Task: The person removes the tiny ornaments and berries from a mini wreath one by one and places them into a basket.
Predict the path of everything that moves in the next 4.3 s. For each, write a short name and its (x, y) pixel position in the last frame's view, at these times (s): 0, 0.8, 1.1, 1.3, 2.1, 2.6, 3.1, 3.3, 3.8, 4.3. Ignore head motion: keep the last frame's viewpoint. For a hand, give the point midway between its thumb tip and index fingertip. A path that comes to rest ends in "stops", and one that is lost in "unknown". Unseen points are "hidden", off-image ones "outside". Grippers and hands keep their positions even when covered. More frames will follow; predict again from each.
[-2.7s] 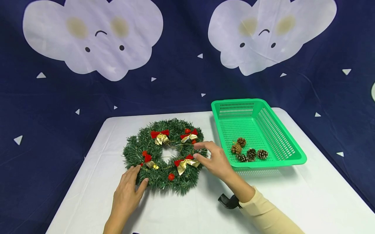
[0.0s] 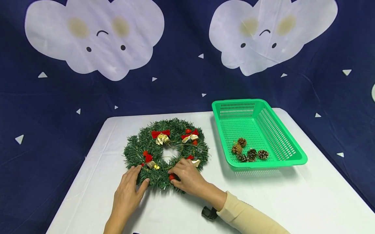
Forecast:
small red berry: (172, 177) (172, 174) (173, 168) (176, 164) (192, 149) (208, 142) (223, 137) (228, 138) (236, 137) (240, 137)
right hand: (169, 178) (169, 175) (171, 168) (175, 164) (191, 149) (207, 141) (223, 137) (228, 136) (235, 136) (241, 135)

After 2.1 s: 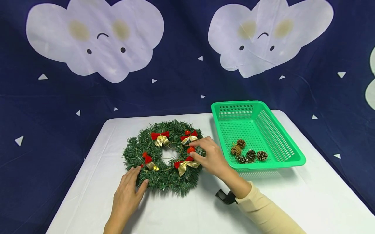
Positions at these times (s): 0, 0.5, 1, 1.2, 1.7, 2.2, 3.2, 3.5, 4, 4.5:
small red berry: (191, 150) (207, 143) (222, 139) (227, 139) (235, 138) (239, 138) (244, 154) stops
right hand: (190, 150) (207, 142) (222, 138) (227, 137) (234, 137) (240, 136) (243, 139) (244, 137) (237, 134) (225, 133)

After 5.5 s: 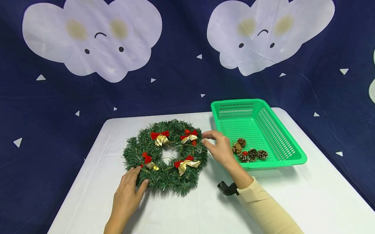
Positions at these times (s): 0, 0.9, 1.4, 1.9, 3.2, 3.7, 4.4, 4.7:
small red berry: (194, 143) (194, 143) (193, 143) (194, 143) (194, 142) (193, 141) (194, 138) (199, 136)
right hand: (203, 138) (195, 143) (194, 141) (194, 141) (194, 141) (193, 141) (193, 137) (199, 136)

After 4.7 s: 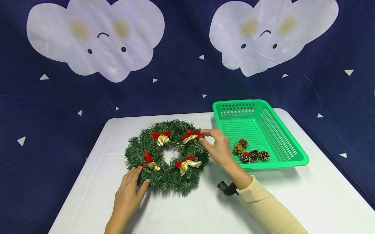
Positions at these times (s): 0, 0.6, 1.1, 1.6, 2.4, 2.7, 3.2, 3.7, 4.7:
small red berry: (201, 136) (216, 133) (225, 132) (232, 133) (242, 135) (245, 136) (248, 138) (247, 142) (251, 155)
right hand: (201, 136) (215, 133) (225, 132) (232, 132) (242, 133) (245, 135) (248, 138) (247, 142) (241, 136)

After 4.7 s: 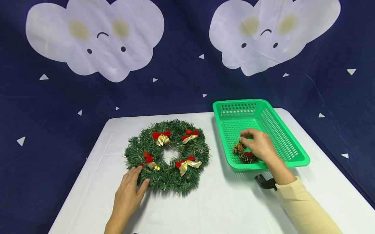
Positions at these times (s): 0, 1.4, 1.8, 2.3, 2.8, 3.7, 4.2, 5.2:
right hand: (241, 136) (207, 128) (200, 126) (194, 125) (189, 126) (187, 130) stops

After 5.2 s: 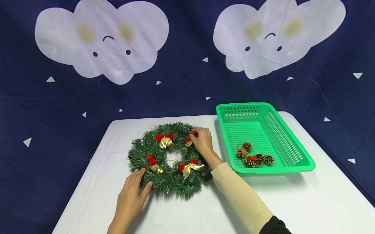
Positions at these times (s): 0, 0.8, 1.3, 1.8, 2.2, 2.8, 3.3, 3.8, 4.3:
small red berry: (192, 133) (190, 131) (195, 129) (205, 130) (215, 131) (230, 135) (239, 138) (247, 141) (250, 143)
right hand: (191, 133) (189, 130) (195, 129) (205, 129) (215, 130) (230, 134) (239, 137) (247, 141) (251, 144)

